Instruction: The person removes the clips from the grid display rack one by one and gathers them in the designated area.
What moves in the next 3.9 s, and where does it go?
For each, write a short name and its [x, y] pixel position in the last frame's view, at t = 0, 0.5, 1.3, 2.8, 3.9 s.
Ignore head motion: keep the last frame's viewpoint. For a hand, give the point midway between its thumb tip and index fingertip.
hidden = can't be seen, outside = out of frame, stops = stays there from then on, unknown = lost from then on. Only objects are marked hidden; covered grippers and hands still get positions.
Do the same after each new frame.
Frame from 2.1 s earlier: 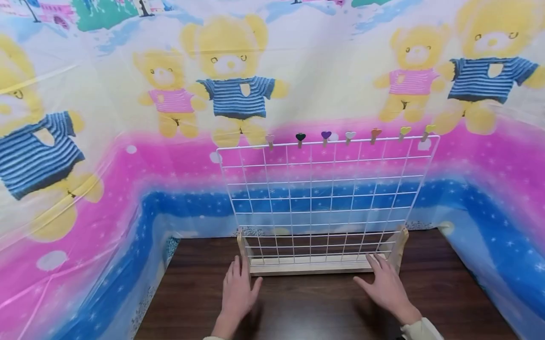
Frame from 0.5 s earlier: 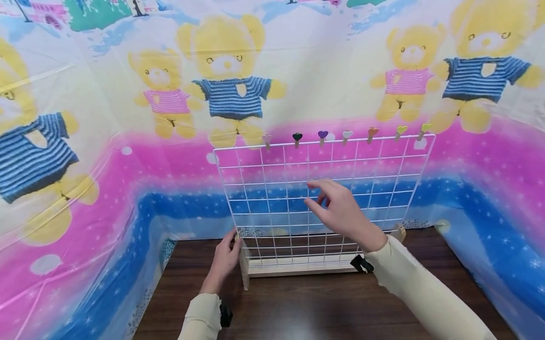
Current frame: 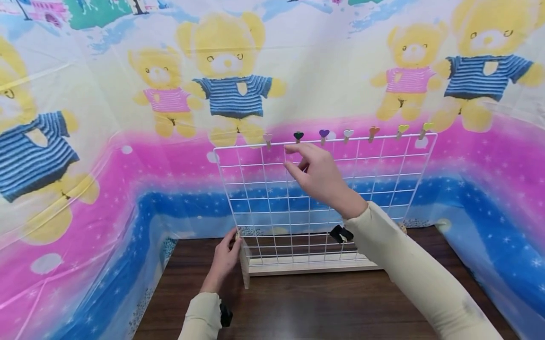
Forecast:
pink heart wooden clip: [268, 140] [268, 140] [267, 140] [273, 163] [279, 244]
right hand: [277, 159] [264, 139] [259, 141] [266, 161] [272, 239]

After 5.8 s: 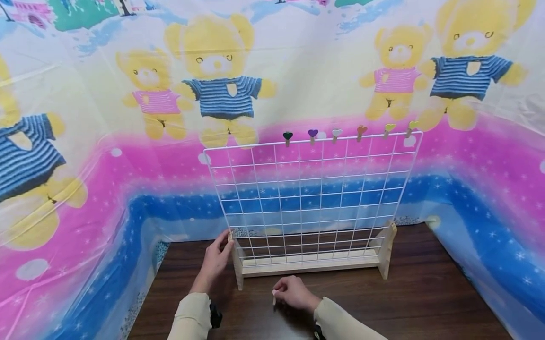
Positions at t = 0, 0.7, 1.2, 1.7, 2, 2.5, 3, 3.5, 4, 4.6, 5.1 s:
right hand: [268, 287] [269, 291] [269, 289] [269, 289] [270, 287] [275, 276] [278, 260] [280, 239] [279, 212] [284, 167] [284, 142]

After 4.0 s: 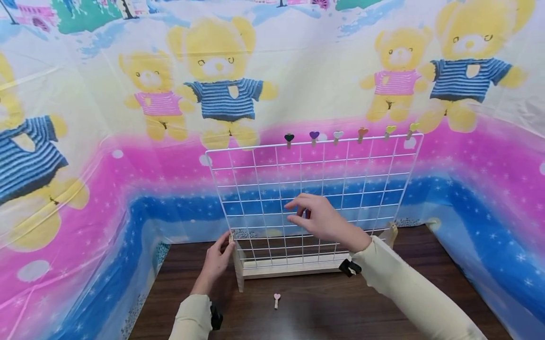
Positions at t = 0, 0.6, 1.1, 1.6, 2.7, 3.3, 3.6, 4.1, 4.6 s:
dark green heart wooden clip: [289, 140] [289, 140] [289, 140] [289, 140] [288, 141] [285, 150] [286, 167] [289, 197] [289, 226]
right hand: [280, 213] [285, 168] [286, 144] [281, 138] [279, 140] [278, 148] [278, 165] [281, 194] [280, 221]

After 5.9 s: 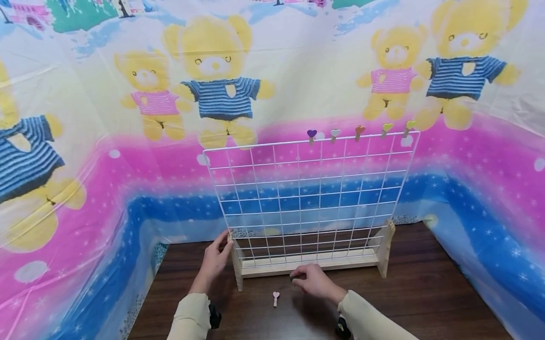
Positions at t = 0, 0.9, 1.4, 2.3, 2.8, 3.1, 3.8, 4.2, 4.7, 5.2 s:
dark green heart wooden clip: [293, 281] [289, 294] stops
right hand: [285, 274] [281, 284] [281, 286] [281, 283] [284, 281] [290, 271] [300, 237] [303, 216] [309, 190] [309, 156]

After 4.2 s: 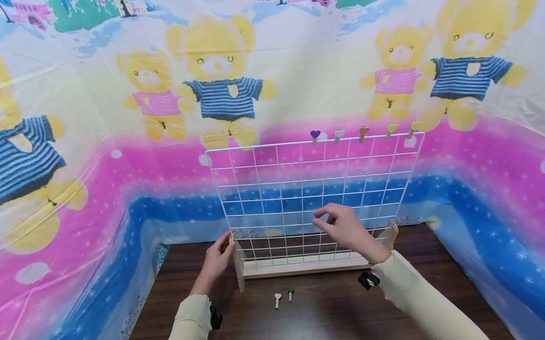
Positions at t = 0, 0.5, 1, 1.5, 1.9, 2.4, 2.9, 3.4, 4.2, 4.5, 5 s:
purple heart wooden clip: [315, 137] [315, 137] [315, 137] [315, 137] [315, 137] [314, 137] [313, 139] [309, 141] [304, 213] [303, 241] [301, 267]
right hand: [305, 217] [312, 191] [313, 157] [306, 136] [305, 134] [304, 136] [305, 140] [303, 141] [299, 210] [296, 235] [293, 260]

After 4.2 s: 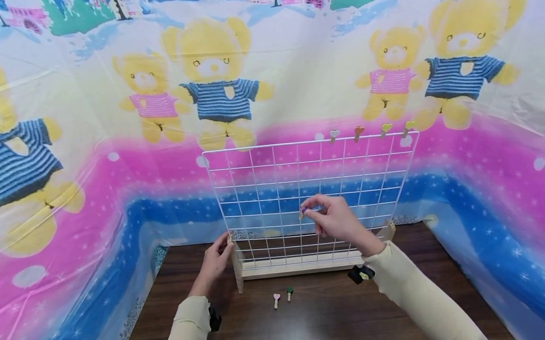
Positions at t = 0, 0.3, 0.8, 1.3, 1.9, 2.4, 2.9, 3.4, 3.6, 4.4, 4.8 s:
purple heart wooden clip: [301, 213] [300, 241] [299, 267] [303, 286] [306, 293] stops
right hand: [296, 209] [294, 235] [291, 260] [295, 276] [298, 283] [295, 283] [295, 282] [298, 278] [301, 273] [312, 228] [320, 198]

